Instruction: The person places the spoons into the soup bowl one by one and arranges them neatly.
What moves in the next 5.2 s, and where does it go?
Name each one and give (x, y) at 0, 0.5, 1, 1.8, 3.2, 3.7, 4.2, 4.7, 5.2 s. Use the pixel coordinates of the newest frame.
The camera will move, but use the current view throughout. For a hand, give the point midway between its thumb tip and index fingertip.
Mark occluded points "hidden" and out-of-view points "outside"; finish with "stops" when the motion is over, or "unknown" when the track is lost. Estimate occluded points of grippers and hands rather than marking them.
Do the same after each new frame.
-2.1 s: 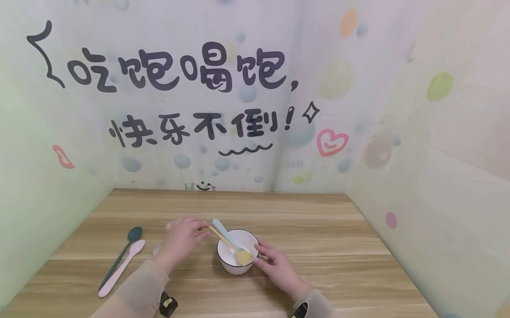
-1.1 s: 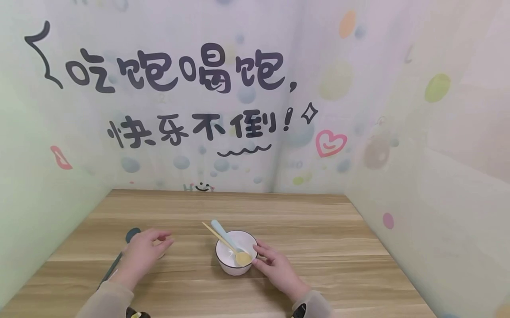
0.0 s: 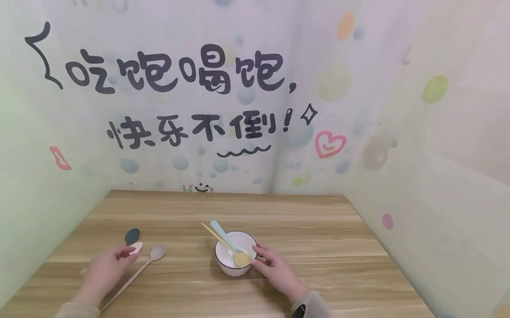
gray-beige spoon: (135, 276) (135, 276) (145, 271) (144, 271) (158, 261) (178, 253) (189, 250) (207, 246) (212, 245)
left hand: (138, 251) (138, 263) (140, 272) (143, 272) (151, 267) (166, 259) (181, 255) (197, 250) (205, 246)

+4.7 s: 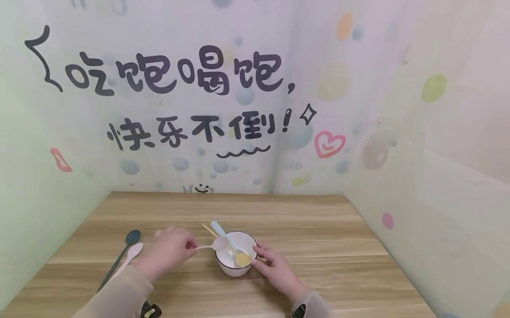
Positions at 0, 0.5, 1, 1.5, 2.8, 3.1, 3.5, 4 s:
gray-beige spoon: (199, 247) (207, 245) (212, 243) (216, 241) (224, 245) stops
left hand: (196, 251) (205, 247) (209, 245) (212, 243) (218, 246) (218, 247) (219, 246) (219, 241)

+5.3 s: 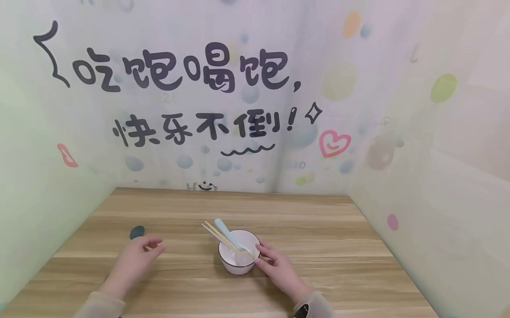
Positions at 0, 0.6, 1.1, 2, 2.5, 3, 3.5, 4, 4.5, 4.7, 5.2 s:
pink spoon: (126, 262) (126, 262) (126, 262) (142, 261) (145, 260) (145, 259) (145, 259) (146, 258) (145, 257) (147, 256) (149, 255)
left hand: (165, 242) (137, 250) (124, 258) (142, 265) (143, 263) (140, 262) (140, 263) (142, 262) (146, 266) stops

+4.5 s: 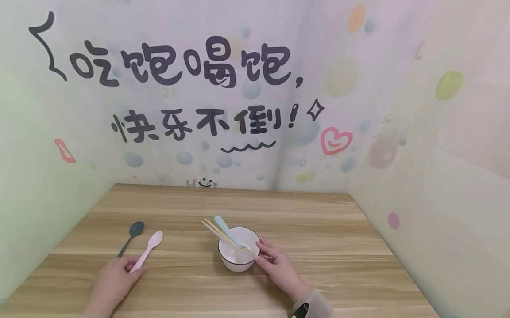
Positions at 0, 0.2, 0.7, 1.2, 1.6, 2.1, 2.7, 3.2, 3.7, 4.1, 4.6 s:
pink spoon: (143, 257) (146, 256) (147, 255) (148, 256) (149, 257) (153, 257) (158, 247) (171, 242) (190, 241) (201, 243) (210, 244)
left hand: (145, 264) (143, 264) (143, 265) (144, 265) (144, 266) (147, 266) (151, 255) (166, 248) (183, 247) (192, 247) (201, 247)

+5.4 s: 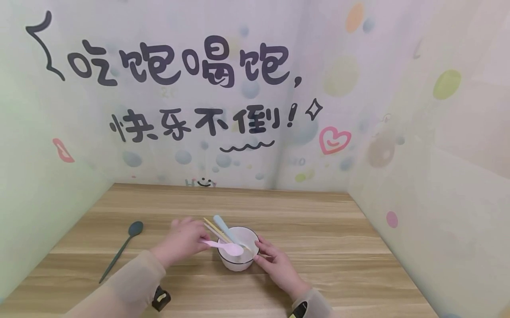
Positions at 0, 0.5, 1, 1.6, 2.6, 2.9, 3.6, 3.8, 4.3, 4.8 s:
pink spoon: (216, 245) (223, 246) stops
left hand: (209, 246) (217, 246) (220, 246) (219, 244) (212, 237) (203, 235) (176, 240) (172, 240) (161, 240) (148, 241)

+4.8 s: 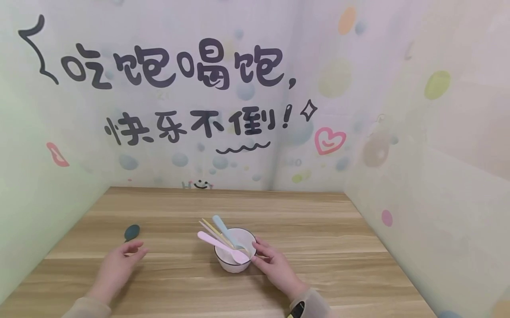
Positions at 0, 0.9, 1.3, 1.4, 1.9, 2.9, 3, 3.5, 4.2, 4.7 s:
dark teal spoon: (127, 239) (127, 239) (127, 239) (127, 239) (117, 254) (118, 254) (121, 255) stops
left hand: (145, 244) (117, 244) (112, 245) (112, 246) (115, 251) (120, 259) stops

